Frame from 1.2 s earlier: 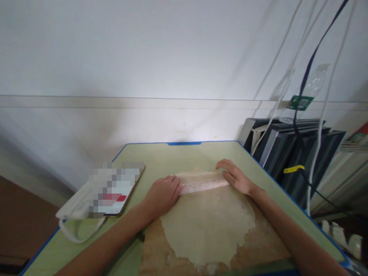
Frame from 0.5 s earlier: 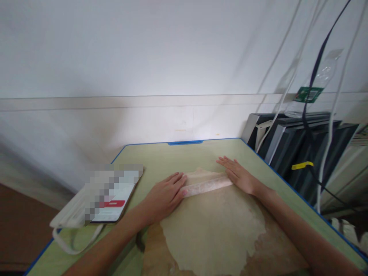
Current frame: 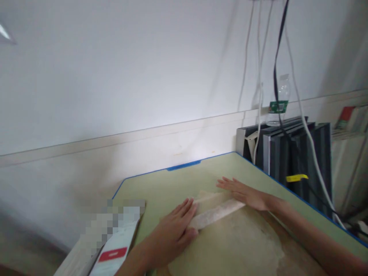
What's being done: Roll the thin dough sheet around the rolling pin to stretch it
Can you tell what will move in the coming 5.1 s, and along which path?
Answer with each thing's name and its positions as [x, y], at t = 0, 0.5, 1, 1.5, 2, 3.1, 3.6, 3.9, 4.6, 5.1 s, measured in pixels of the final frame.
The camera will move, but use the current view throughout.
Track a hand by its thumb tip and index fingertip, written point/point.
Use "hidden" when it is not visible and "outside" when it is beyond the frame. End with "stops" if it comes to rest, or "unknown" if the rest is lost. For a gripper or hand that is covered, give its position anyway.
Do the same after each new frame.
floured rolling pin: [215, 214] [220, 217] [222, 226] [224, 232] [225, 236] [228, 246] [228, 251] [222, 232] [228, 258] [229, 263]
left hand: [198, 232]/[195, 205] [208, 236]/[205, 207] [214, 250]/[206, 209] [220, 258]/[209, 215] [219, 249]/[209, 214] [209, 232]/[205, 211] [210, 232]/[206, 210] [207, 205]/[202, 195] [213, 242]/[208, 214] [213, 246]/[208, 218]
right hand: [226, 192]/[215, 185] [220, 195]/[213, 183] [224, 203]/[215, 192] [229, 210]/[218, 198] [231, 215]/[220, 201] [246, 245]/[228, 218] [247, 245]/[230, 219] [243, 225]/[228, 202] [252, 255]/[237, 223] [253, 263]/[240, 229]

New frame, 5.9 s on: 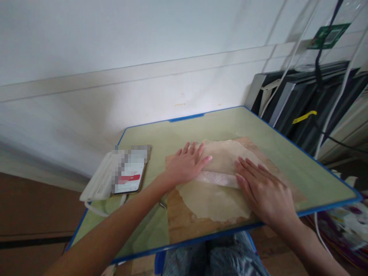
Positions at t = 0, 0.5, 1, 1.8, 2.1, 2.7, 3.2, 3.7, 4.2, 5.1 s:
floured rolling pin: [216, 179] [219, 185] [221, 194] [219, 192] [219, 205] [218, 201] [217, 202] [218, 204] [216, 204] [213, 204]
left hand: [210, 163]/[203, 146] [210, 170]/[205, 151] [208, 177]/[203, 157] [207, 176]/[203, 157] [205, 187]/[201, 166] [204, 185]/[198, 165] [204, 185]/[198, 166] [205, 183]/[198, 165] [203, 188]/[196, 169] [200, 184]/[196, 167]
right hand: [239, 181]/[236, 166] [241, 191]/[237, 174] [239, 208]/[236, 183] [239, 205]/[236, 187] [240, 223]/[234, 199] [240, 218]/[234, 198] [238, 217]/[233, 198] [238, 220]/[232, 199] [238, 218]/[231, 200] [235, 217]/[229, 199]

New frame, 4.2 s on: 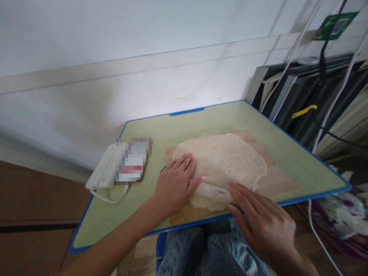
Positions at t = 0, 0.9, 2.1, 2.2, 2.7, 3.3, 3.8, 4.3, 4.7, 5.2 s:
floured rolling pin: [214, 192] [211, 192] [210, 194] [210, 192] [210, 200] [210, 199] [211, 204] [210, 205] [211, 205] [210, 199]
left hand: [202, 177]/[196, 161] [199, 174]/[195, 159] [195, 186]/[189, 168] [195, 185]/[189, 167] [194, 194]/[188, 172] [195, 208]/[186, 179] [196, 207]/[185, 180] [191, 199]/[185, 179] [190, 201]/[185, 181] [188, 194]/[185, 177]
right hand: [233, 204]/[228, 189] [231, 203]/[226, 188] [228, 198]/[222, 185] [228, 199]/[223, 186] [230, 202]/[223, 189] [234, 207]/[225, 193] [232, 204]/[224, 191] [232, 200]/[223, 190] [232, 201]/[221, 190] [230, 198]/[221, 189]

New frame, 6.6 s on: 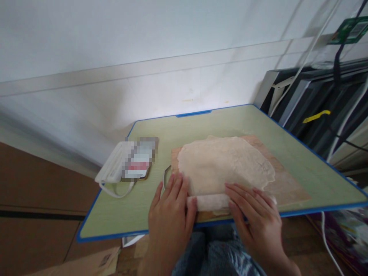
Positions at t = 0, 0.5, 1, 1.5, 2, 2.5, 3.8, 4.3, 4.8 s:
floured rolling pin: [214, 202] [213, 203] [212, 199] [212, 198] [212, 198] [212, 198] [211, 195] stops
left hand: [190, 196]/[189, 179] [189, 198]/[189, 180] [189, 189]/[189, 176] [189, 186]/[190, 174] [190, 188]/[189, 174] [190, 188]/[190, 174] [192, 180]/[190, 169] stops
right hand: [234, 202]/[223, 192] [234, 206]/[223, 196] [231, 199]/[221, 191] [231, 197]/[221, 189] [231, 197]/[222, 190] [231, 197]/[222, 190] [229, 196]/[221, 188] [229, 195]/[221, 187] [229, 193]/[221, 185]

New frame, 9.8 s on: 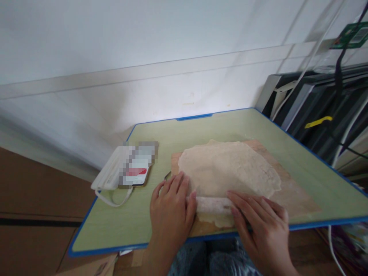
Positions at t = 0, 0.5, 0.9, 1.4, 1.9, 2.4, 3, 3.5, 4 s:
floured rolling pin: [214, 205] [215, 206] [215, 205] [215, 206] [215, 206] [215, 204] [214, 204] [211, 198] [211, 196]
right hand: [236, 207]/[227, 198] [236, 208]/[228, 197] [235, 208]/[227, 197] [234, 207]/[227, 198] [236, 205]/[228, 198] [236, 205]/[228, 196] [232, 205]/[225, 194] [225, 193]/[221, 180] [223, 189]/[220, 177]

